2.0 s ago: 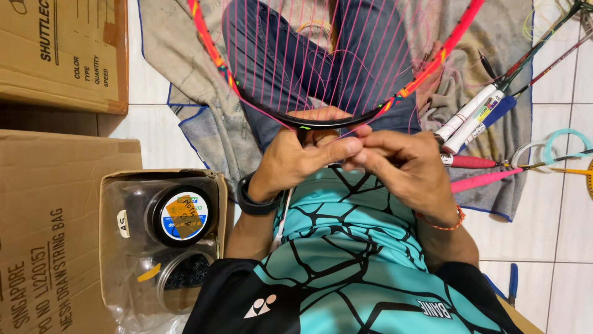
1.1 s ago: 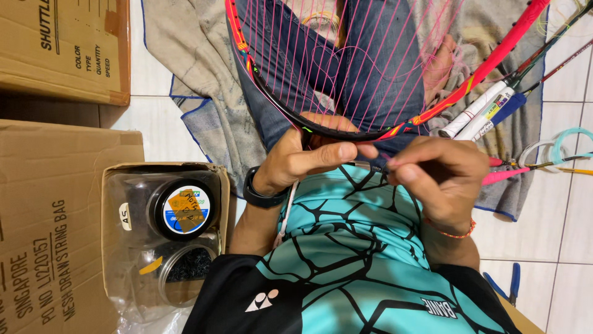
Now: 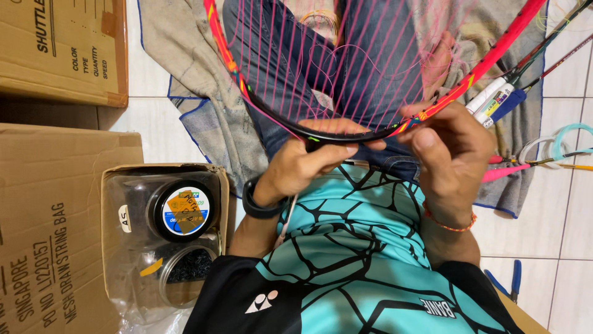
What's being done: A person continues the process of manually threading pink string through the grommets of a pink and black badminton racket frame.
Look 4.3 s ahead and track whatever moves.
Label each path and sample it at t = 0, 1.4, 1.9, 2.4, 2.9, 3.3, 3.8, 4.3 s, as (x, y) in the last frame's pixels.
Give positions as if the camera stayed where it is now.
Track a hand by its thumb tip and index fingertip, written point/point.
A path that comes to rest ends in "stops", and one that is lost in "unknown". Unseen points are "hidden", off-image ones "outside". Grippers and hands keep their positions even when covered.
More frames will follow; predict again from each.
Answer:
pink and black badminton racket: (317, 135) (333, 185) (306, 163) (314, 169) (315, 167) (313, 158) (316, 158) (342, 131)
pink racket string: (356, 74) (365, 102) (349, 88) (347, 85) (350, 84) (346, 82) (346, 81) (359, 72)
left hand: (357, 153)/(379, 143) (362, 183)/(374, 177) (341, 171)/(355, 157) (347, 177)/(360, 165) (347, 172)/(362, 160) (343, 161)/(359, 148) (349, 160)/(363, 148) (372, 160)/(395, 131)
right hand: (421, 134)/(414, 124) (540, 42)/(512, 39) outside outside outside (425, 97)/(428, 87) (420, 108)/(421, 99) (446, 120)/(445, 110)

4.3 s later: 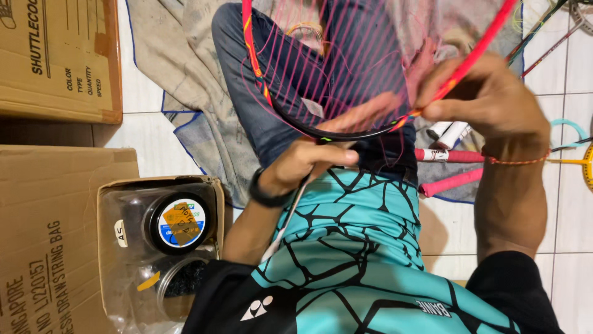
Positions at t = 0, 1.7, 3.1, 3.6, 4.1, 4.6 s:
pink and black badminton racket: (326, 135) (272, 121) (177, 121) (130, 130) (268, 102) (236, 100)
pink racket string: (338, 79) (312, 72) (302, 116) (287, 81) (311, 66) (312, 51)
left hand: (355, 162)/(377, 133) (305, 128)/(332, 121) (222, 114)/(240, 116) (194, 121)/(211, 102) (306, 113)/(332, 67) (268, 118)/(296, 79)
right hand: (423, 120)/(422, 111) (426, 79)/(424, 71) (469, 63)/(476, 76) (487, 64)/(485, 82) (478, 59)/(470, 52) (447, 64)/(445, 90)

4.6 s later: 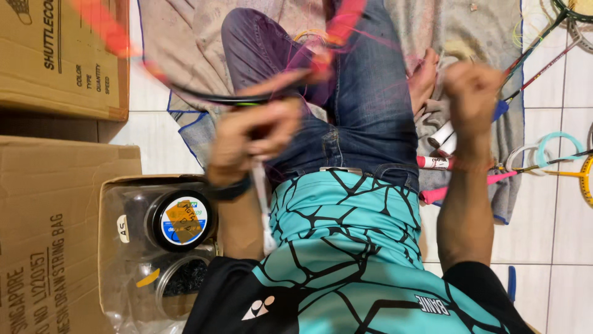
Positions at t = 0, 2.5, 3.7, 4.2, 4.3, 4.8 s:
pink and black badminton racket: (248, 99) (172, 111) (355, 113) (349, 127) (353, 126) (346, 127)
pink racket string: (320, 56) (340, 43) (389, 90) (394, 88) (397, 88) (395, 146)
left hand: (280, 118)/(307, 81) (226, 102)/(247, 93) (261, 59)/(202, 14) (289, 85)/(310, 90) (309, 105)/(332, 101) (380, 142)/(386, 133)
right hand: (450, 72)/(448, 98) (463, 86)/(463, 88) (443, 107)/(417, 121) (446, 113)/(417, 135) (447, 112)/(419, 136) (428, 133)/(416, 150)

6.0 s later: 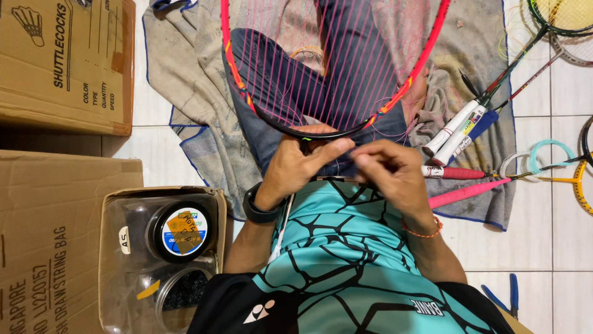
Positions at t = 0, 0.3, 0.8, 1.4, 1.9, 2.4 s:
pink and black badminton racket: (307, 136) (296, 149) (293, 153) (307, 161) (309, 166) (315, 170)
pink racket string: (357, 153) (374, 142) (375, 141) (379, 126) (373, 132) (371, 141)
left hand: (351, 149)/(350, 148) (342, 154)/(347, 149) (337, 160)/(346, 149) (339, 169)/(353, 154) (341, 171)/(354, 161) (341, 171)/(356, 160)
right hand: (358, 163)/(353, 158) (391, 150)/(390, 144) (389, 153)/(386, 155) (390, 144)/(384, 111) (386, 156)/(391, 122) (374, 144)/(385, 121)

